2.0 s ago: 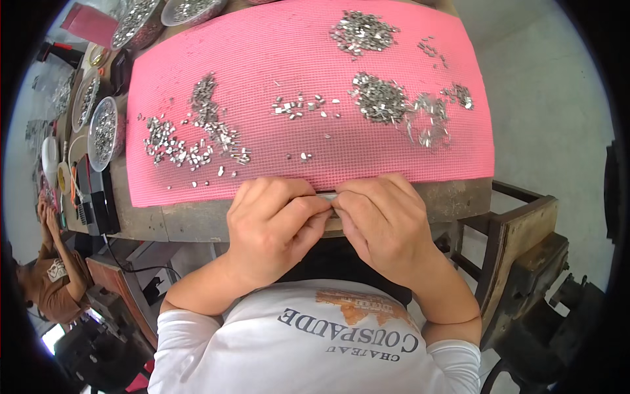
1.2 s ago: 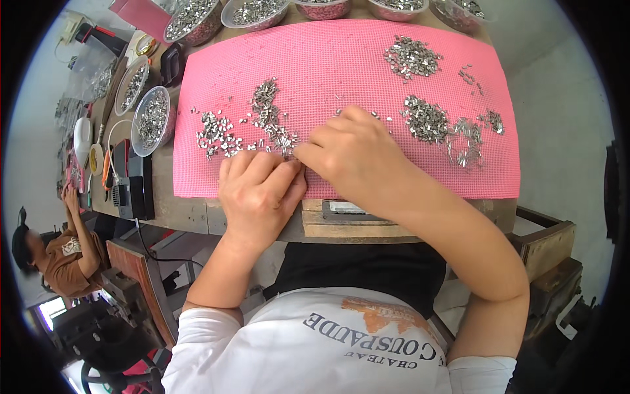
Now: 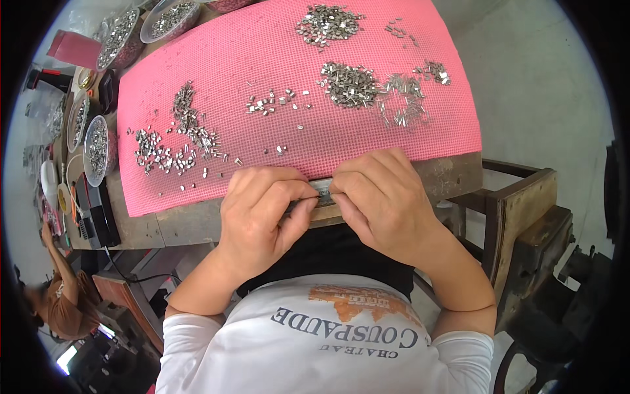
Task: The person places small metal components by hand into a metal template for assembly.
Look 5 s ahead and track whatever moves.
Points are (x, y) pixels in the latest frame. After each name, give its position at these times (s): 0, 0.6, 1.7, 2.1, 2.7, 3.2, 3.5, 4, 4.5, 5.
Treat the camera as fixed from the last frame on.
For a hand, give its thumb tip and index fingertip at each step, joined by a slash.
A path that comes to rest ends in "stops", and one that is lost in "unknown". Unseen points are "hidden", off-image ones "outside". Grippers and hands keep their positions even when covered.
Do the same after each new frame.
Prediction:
left hand: (307, 201)/(306, 193) (307, 199)/(308, 189) (312, 198)/(314, 191) (271, 181)/(274, 159) (228, 171)/(214, 169) (236, 186)/(234, 182) (235, 184)/(234, 181) (250, 182)/(248, 177) (316, 198)/(319, 191) (315, 198)/(321, 189)
right hand: (341, 196)/(340, 189) (338, 201)/(329, 187) (351, 187)/(343, 176) (352, 186)/(341, 175) (255, 162)/(251, 160) (355, 184)/(354, 178) (359, 192)/(355, 187) (352, 193)/(346, 186) (366, 189)/(361, 172) (371, 187)/(366, 173)

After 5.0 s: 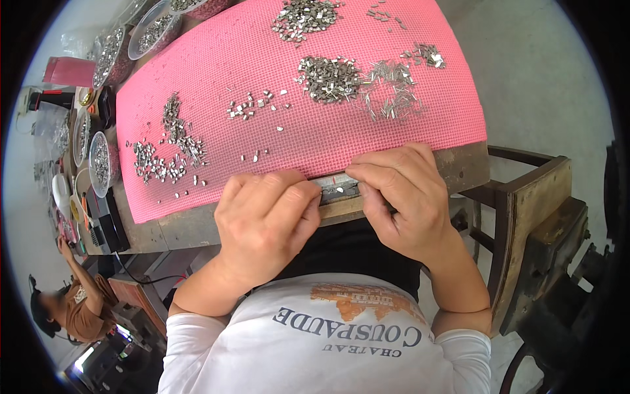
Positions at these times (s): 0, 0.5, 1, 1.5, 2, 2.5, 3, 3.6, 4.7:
hinged metal template: (332, 188) (332, 188) (332, 188) (332, 188) (332, 188) (332, 188) (332, 188) (338, 185) (392, 241)
left hand: (307, 198)/(311, 189) (309, 199)/(314, 186) (201, 168)/(195, 158) (215, 174)/(211, 170) (238, 183)/(237, 174) (240, 177)/(237, 172) (317, 197)/(319, 189) (325, 199)/(328, 188) (352, 241)/(386, 216)
right hand: (365, 184)/(356, 170) (365, 185)/(353, 171) (389, 162)/(380, 148) (398, 131)/(391, 117) (396, 127)/(389, 115) (377, 132)/(377, 124) (347, 196)/(347, 185) (350, 196)/(347, 183) (408, 240)/(398, 221)

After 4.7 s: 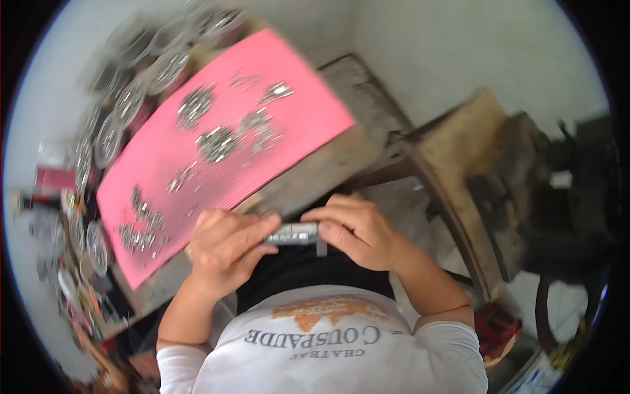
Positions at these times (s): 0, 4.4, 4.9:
hinged metal template: (293, 234) (497, 187) (384, 236)
left hand: (275, 248)/(278, 216) (496, 195)/(480, 156) (354, 283)/(358, 193)

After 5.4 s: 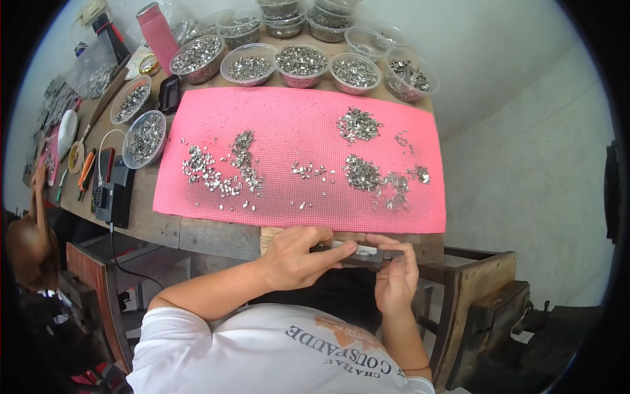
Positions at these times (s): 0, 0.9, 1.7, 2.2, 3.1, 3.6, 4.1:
hinged metal template: (356, 255) (324, 239) stops
assembled metal link strip: hidden hidden (350, 232) (384, 160) hidden hidden hidden
left hand: (334, 265)/(352, 246) (228, 232)/(218, 217) (313, 237)/(343, 215) (186, 287)/(201, 296) (290, 280)/(303, 249) (316, 174)/(316, 157) (335, 146)/(337, 143)
right hand: (404, 256)/(386, 246) (377, 238)/(390, 239) (353, 240)/(359, 230) (410, 163)/(411, 160) (413, 150)/(414, 152) (410, 153)/(415, 153) (419, 148)/(417, 143)

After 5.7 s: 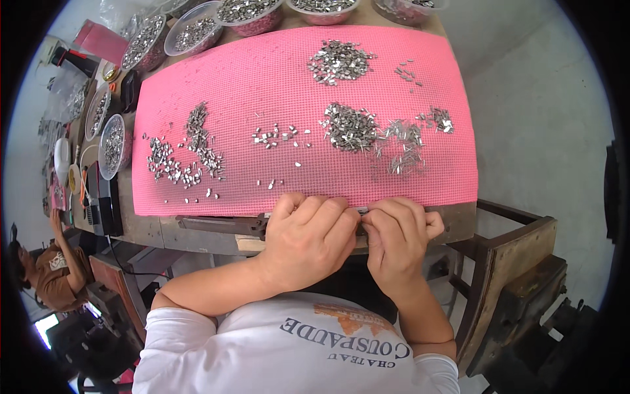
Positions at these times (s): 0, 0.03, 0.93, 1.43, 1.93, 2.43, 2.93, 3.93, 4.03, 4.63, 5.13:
left hand: (345, 225)/(353, 215) (345, 224)/(353, 214) (304, 173)/(295, 168) (284, 168)/(280, 165) (274, 158)/(273, 152) (191, 162)/(188, 153) (180, 195)/(176, 185) (203, 198)/(196, 193) (204, 198)/(197, 194) (216, 202)/(208, 196) (227, 213)/(221, 207)
right hand: (366, 222)/(367, 214) (367, 222)/(368, 214) (324, 134)/(320, 130) (320, 136)/(313, 129) (315, 138)/(307, 133) (342, 155)/(327, 150) outside/(189, 384) (217, 178)/(211, 174) (214, 171)/(212, 170) (221, 179)/(217, 177) (350, 206)/(348, 201)

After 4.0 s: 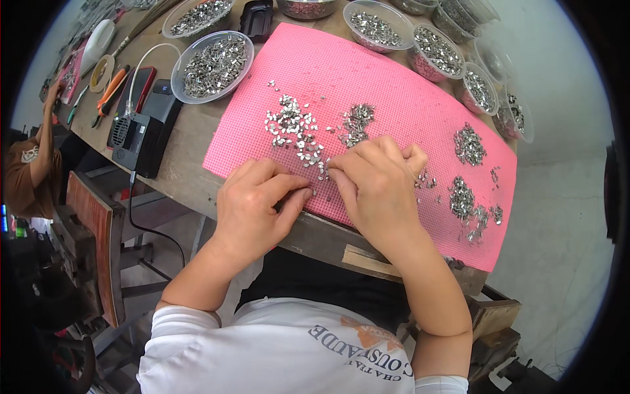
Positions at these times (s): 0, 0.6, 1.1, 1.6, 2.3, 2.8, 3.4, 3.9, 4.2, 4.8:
left hand: (305, 193)/(301, 185) (313, 201)/(312, 193) (345, 223)/(351, 218) (386, 253)/(398, 249) (389, 258)/(401, 251) (401, 257)/(414, 246) (395, 258)/(411, 247) (312, 188)/(310, 179) (319, 185)/(311, 181) (308, 186)/(302, 180)
right hand: (337, 174)/(338, 172) (336, 184)/(336, 180) (435, 250)/(441, 247) (406, 261)/(419, 256) (409, 267)/(418, 253) (418, 263)/(426, 256) (426, 262)/(431, 256) (417, 257)/(422, 248) (401, 248)/(405, 238) (340, 185)/(342, 180)

